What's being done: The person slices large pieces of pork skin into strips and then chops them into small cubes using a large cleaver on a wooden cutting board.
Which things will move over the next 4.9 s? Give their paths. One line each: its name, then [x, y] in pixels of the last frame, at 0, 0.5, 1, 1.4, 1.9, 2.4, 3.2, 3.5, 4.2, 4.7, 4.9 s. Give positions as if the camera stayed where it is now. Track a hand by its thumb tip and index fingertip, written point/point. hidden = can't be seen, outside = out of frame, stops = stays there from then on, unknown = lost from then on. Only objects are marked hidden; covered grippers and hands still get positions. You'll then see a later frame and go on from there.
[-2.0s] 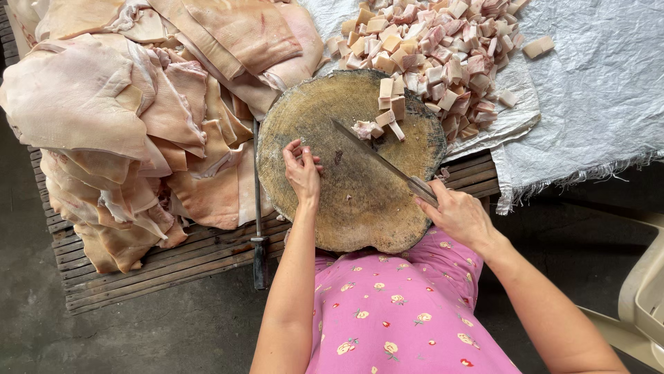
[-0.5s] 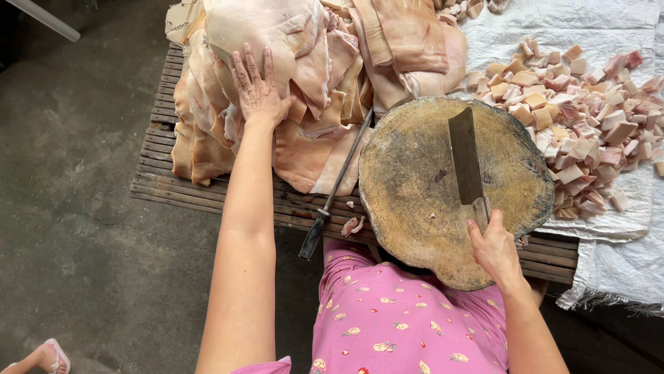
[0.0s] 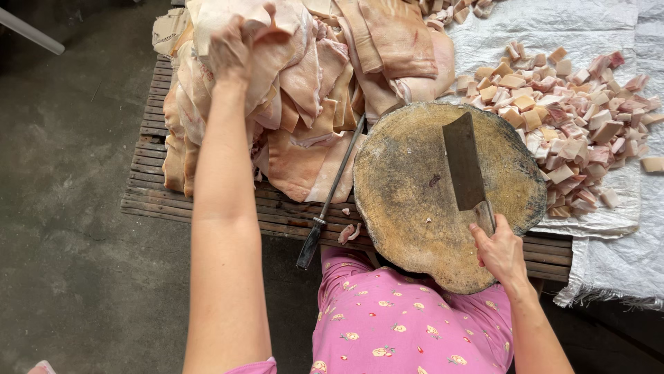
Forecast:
large steel cleaver: [465, 171] [527, 181] [524, 173] [509, 170] [555, 177] [458, 170] [457, 165] [482, 125] [440, 128] [490, 143] [529, 180]
pale pork skin sheet with red spot: [244, 29] [369, 54] [418, 179] [418, 180] [419, 180] [414, 182] [403, 182] [409, 190] stops
left hand: [247, 19]/[246, 33] outside [382, 156]/[384, 155] [393, 170]/[384, 150] [386, 166]/[380, 151] [390, 166]/[383, 152] [373, 169]/[367, 154] [378, 180]/[374, 166] [372, 194]/[368, 177] [375, 177]/[360, 158] [398, 162]/[391, 144]
right hand: [473, 226]/[483, 222] [511, 234]/[524, 235] [512, 227]/[528, 225] [498, 239]/[510, 238] [537, 235]/[552, 234] [459, 219]/[478, 213] [462, 217]/[478, 214] [480, 211]/[493, 206] [447, 182]/[462, 178] [486, 213]/[495, 213] [515, 233]/[531, 237]

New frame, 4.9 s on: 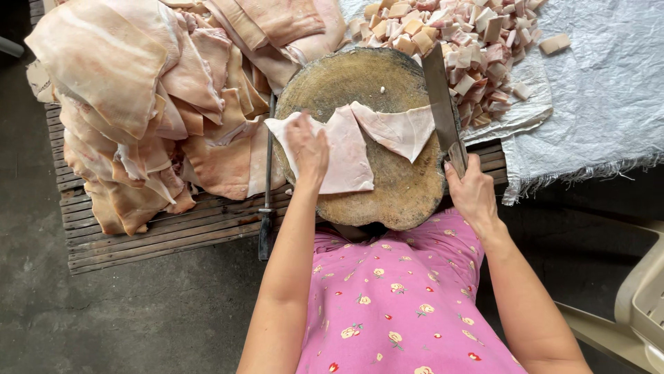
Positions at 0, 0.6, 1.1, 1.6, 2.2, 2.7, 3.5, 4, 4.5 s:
large steel cleaver: [441, 106] [464, 105] [433, 138] [440, 98] [416, 121] [410, 127] [437, 104] [458, 50] [395, 100]
pale pork skin sheet with red spot: [334, 156] [321, 146] stops
triangular pork skin piece: [399, 129] [413, 122] [380, 137] [392, 134] [396, 131] [405, 128] [407, 94] [404, 107] [392, 124]
left hand: [322, 132]/[310, 116] [385, 114]/[390, 95] [360, 154]/[337, 137] [378, 149]/[368, 144] [381, 140]/[369, 134] [382, 148]/[370, 143] [387, 107]/[387, 102] [375, 137]/[368, 133] [373, 146]/[369, 143]
right hand: [444, 161]/[461, 159] [460, 172]/[470, 171] [444, 198]/[454, 193] [446, 172]/[460, 164] [429, 179]/[443, 170] [417, 183]/[434, 172] [441, 164]/[450, 161] [451, 160]/[472, 146] [407, 155]/[423, 149]

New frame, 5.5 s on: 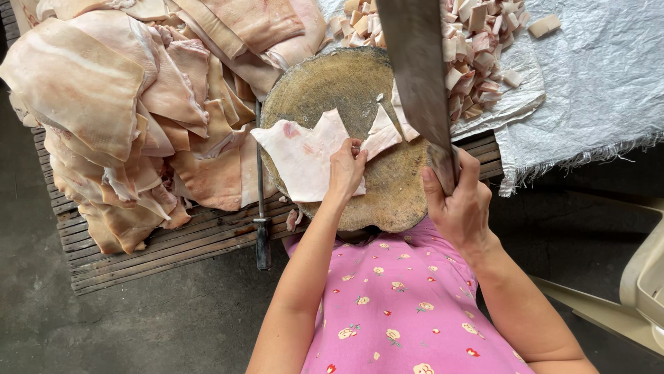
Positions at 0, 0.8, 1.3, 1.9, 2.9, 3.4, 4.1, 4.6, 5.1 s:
large steel cleaver: [418, 62] [390, 104] [405, 69] [403, 70] [455, 120] [458, 127] [449, 125] [414, 77] [426, 106]
triangular pork skin piece: [384, 130] [370, 138] [382, 133] [387, 132] hidden hidden hidden hidden hidden
short pork skin strip: hidden hidden hidden hidden [400, 116] [400, 116] [396, 129] [395, 140] [382, 139]
left hand: [365, 151]/[359, 143] [365, 151]/[368, 142] [368, 147]/[360, 146] [366, 145]/[369, 142] [398, 143]/[393, 123] [389, 46]/[390, 32] [389, 128]/[382, 126] [381, 142]/[380, 140] [373, 135]/[375, 131]
right hand: [426, 174]/[447, 157] [410, 163]/[417, 158] [416, 172]/[430, 161] [421, 172]/[438, 155] [445, 187]/[456, 181] [446, 190]/[458, 190] [444, 186]/[454, 184] [427, 181]/[443, 169] [434, 178]/[439, 179]

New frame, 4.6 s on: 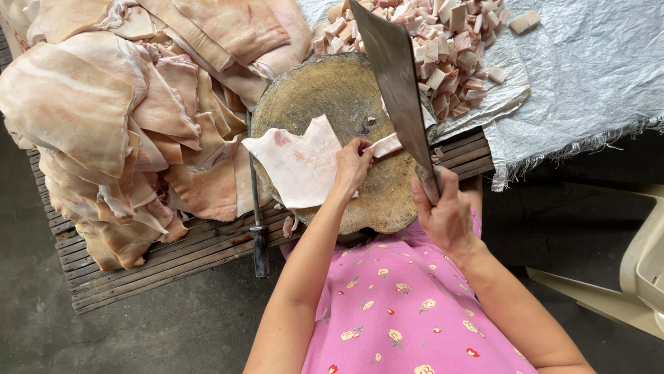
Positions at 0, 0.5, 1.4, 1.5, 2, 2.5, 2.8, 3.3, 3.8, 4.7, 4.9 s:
large steel cleaver: [397, 85] [412, 112] [454, 132] [451, 131] [419, 140] [435, 102] [400, 67] [425, 45] [437, 38] [401, 87] [420, 66]
long pork skin strip: hidden hidden hidden [415, 72] [378, 128] [392, 109] [389, 110] [390, 109] [397, 101] [392, 109] hidden
medium pork skin strip: [404, 118] [404, 118] [404, 118] [415, 124] [383, 158] [383, 158] [383, 158] [383, 158] [383, 158] [383, 158] [389, 153]
left hand: [372, 149]/[371, 147] [363, 143]/[366, 138] [414, 88]/[436, 67] [414, 110]/[422, 88] [362, 146]/[358, 149] [367, 124]/[361, 117] [357, 126]/[356, 119] [367, 124]/[365, 118] [376, 116]/[373, 111] [386, 121]/[375, 112] [380, 171]/[367, 153]
right hand: [415, 187]/[430, 174] [424, 183]/[429, 183] [439, 191]/[447, 196] [438, 191]/[446, 197] [426, 201]/[437, 196] [447, 174]/[459, 164] [416, 144]/[427, 140] [428, 133]/[438, 131] [438, 125]/[446, 123] [421, 149]/[431, 148] [433, 146]/[445, 138]

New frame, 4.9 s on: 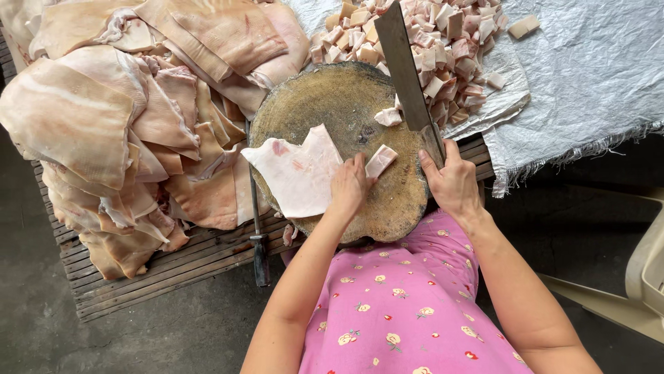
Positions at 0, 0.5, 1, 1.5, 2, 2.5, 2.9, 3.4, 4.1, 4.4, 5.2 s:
large steel cleaver: [405, 75] [392, 69] [383, 98] [371, 120] [362, 127] [442, 109] [446, 111] [422, 121] [409, 137] [405, 139] [359, 137]
pale pork skin sheet with red spot: [298, 171] [298, 171] [298, 171] [298, 171] [298, 171] [298, 171] [298, 171] [304, 174] [311, 165] [331, 168] [347, 171]
medium pork skin strip: [379, 162] [372, 140] [362, 147] [359, 150] [361, 152] hidden hidden hidden hidden hidden hidden
handful of pork skin cubes: hidden hidden hidden hidden [384, 120] [398, 108] [420, 24] hidden hidden hidden hidden
left hand: [373, 177]/[360, 160] [362, 136]/[352, 134] [349, 152]/[348, 152] [351, 151]/[350, 151] [356, 153]/[355, 152] [400, 137]/[379, 104] [427, 46]/[413, 8] [295, 144]/[285, 132] [288, 165]/[283, 155] [353, 193]/[361, 187] [321, 148]/[312, 144]
right hand: [421, 155]/[434, 145] [419, 171]/[435, 156] [410, 175]/[422, 169] [399, 179]/[411, 173] [389, 187]/[402, 187] [426, 171]/[435, 178] [428, 172]/[435, 178] [431, 191]/[445, 179] [420, 201]/[434, 194] [416, 200]/[431, 194] [376, 186]/[389, 169]

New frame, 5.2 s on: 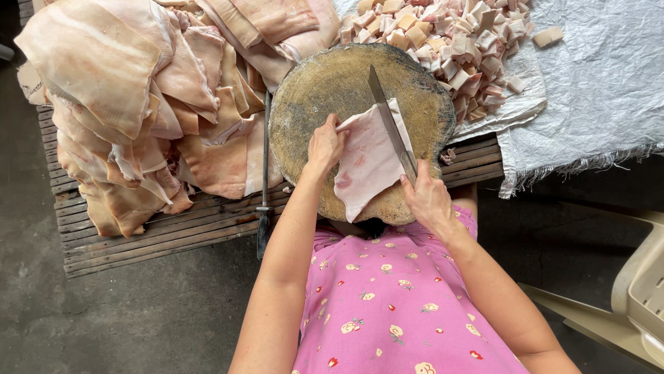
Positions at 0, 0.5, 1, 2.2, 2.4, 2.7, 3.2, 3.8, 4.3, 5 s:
large steel cleaver: [391, 123] [386, 125] [380, 72] [395, 119] [406, 118] [401, 96] [387, 48] [361, 88] [391, 60] [388, 113]
pale pork skin sheet with red spot: [369, 158] [372, 163] [360, 141] [354, 163] [360, 132] [368, 140] [365, 142] [360, 156] [360, 159] [350, 151]
left hand: [346, 132]/[336, 127] [350, 140]/[343, 132] [352, 110]/[354, 105] [341, 149]/[354, 137] [351, 106]/[347, 95] [348, 124]/[346, 116] [337, 119]/[336, 106] [354, 122]/[353, 112] [336, 153]/[346, 138] [330, 120]/[322, 104]
right hand: [401, 173]/[415, 158] [401, 173]/[417, 160] [395, 127]/[406, 127] [411, 176]/[426, 169] [420, 176]/[430, 169] [415, 166]/[425, 158] [409, 154]/[422, 138] [383, 143]/[398, 135] [419, 159]/[434, 147] [411, 177]/[424, 168]

